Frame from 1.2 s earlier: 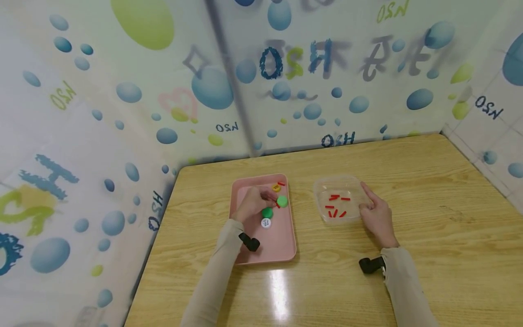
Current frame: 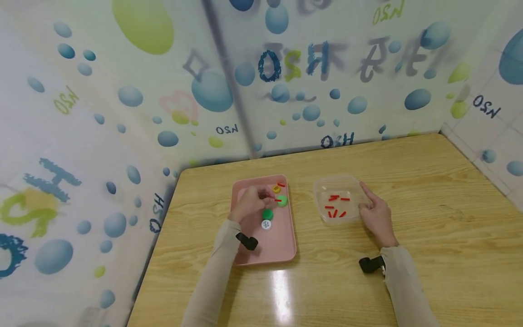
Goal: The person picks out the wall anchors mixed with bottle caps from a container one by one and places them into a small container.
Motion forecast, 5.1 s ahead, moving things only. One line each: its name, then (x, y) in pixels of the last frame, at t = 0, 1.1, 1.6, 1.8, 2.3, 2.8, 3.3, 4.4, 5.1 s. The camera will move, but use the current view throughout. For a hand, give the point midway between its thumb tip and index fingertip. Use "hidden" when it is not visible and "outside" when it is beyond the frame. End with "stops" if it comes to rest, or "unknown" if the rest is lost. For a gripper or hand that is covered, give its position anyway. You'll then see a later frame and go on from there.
red wall anchor: (278, 200) (300, 192) (312, 193) (315, 192) (332, 193) (343, 196) (343, 204) stops
left hand: (270, 200) (293, 191) (305, 192) (308, 192) (324, 193) (335, 194) (332, 191) (287, 178) (279, 177)

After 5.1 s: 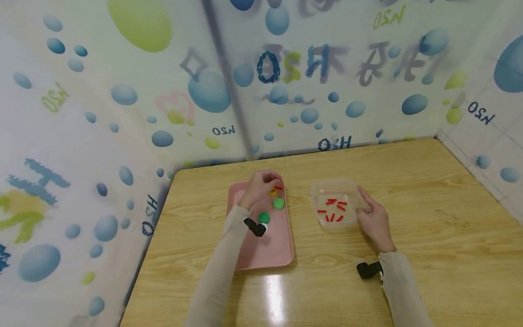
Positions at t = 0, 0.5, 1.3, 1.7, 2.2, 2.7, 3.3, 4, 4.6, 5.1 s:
red wall anchor: (279, 188) (279, 188) (277, 189) (278, 191) (278, 190) (280, 187) (291, 183) (311, 186) (325, 191) (335, 195)
left hand: (277, 180) (276, 184) (273, 187) (275, 189) (274, 189) (274, 186) (286, 183) (305, 185) (319, 190) (328, 194)

